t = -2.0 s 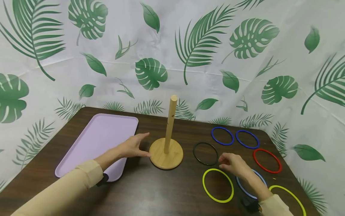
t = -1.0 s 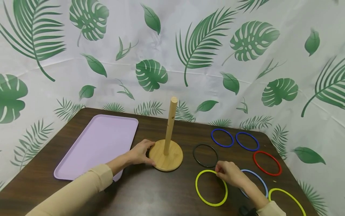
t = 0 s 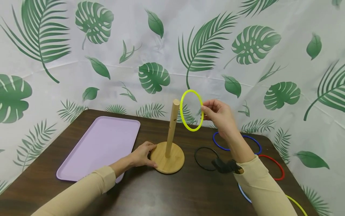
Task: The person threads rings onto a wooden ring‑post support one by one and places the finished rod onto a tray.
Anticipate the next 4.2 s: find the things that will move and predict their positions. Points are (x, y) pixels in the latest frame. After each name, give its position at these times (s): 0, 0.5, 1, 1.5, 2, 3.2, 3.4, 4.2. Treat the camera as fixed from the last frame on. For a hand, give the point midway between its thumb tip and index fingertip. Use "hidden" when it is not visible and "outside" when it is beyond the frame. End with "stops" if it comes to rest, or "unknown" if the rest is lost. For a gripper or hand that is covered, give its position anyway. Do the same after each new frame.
yellow plastic ring: (192, 110) (175, 121) (172, 141) (170, 153) (168, 156) stops
right hand: (203, 107) (187, 116) (184, 136) (182, 146) (180, 148) (183, 145) (191, 144) (220, 154)

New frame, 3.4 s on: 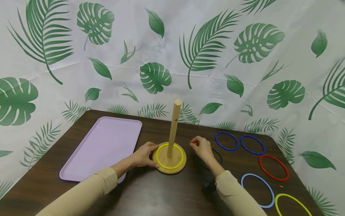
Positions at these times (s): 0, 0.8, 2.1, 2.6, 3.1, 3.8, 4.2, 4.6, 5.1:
black plastic ring: (210, 159) (210, 159) (210, 155) (209, 134) (208, 117) (184, 112) (177, 118) (173, 138) (170, 154)
right hand: (193, 144) (222, 154) (223, 151) (223, 132) (218, 116) (198, 108) (190, 114) (185, 133) (183, 146)

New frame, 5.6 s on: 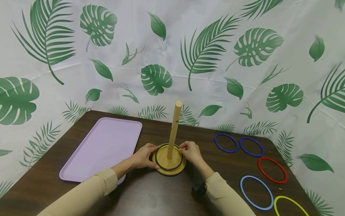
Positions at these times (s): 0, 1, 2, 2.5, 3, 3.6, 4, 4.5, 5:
light blue plastic ring: (257, 193) (257, 193) (257, 193) (257, 193) (257, 193) (257, 193) (248, 188) (240, 181) (227, 159)
right hand: (181, 149) (181, 150) (205, 149) (233, 155) (256, 170) (257, 177) (255, 177) (250, 173) (238, 151)

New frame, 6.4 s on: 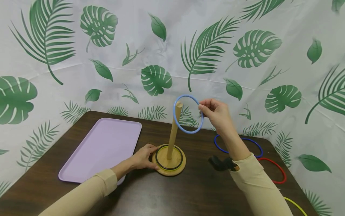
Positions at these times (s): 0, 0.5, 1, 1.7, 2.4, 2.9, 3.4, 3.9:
light blue plastic ring: (188, 114) (180, 119) (173, 147) (170, 156) stops
right hand: (200, 105) (191, 111) (184, 139) (181, 147) (181, 148) (181, 148) (183, 148) (197, 147)

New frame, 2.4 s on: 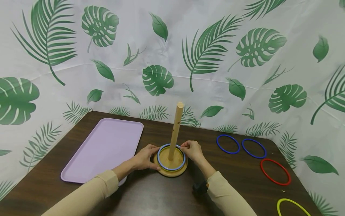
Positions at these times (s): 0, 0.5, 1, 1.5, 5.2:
yellow plastic ring: (295, 211) (295, 211) (295, 211) (295, 211) (278, 201)
right hand: (182, 148) (182, 149) (185, 149) (199, 148) (287, 194)

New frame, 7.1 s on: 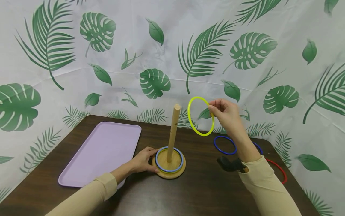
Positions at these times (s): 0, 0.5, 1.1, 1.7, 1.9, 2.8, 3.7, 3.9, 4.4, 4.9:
yellow plastic ring: (201, 116) (182, 117) (176, 139) (171, 157) stops
right hand: (210, 106) (192, 106) (184, 128) (180, 146) (178, 146) (178, 147) (178, 147) (179, 146) (195, 142) (220, 143)

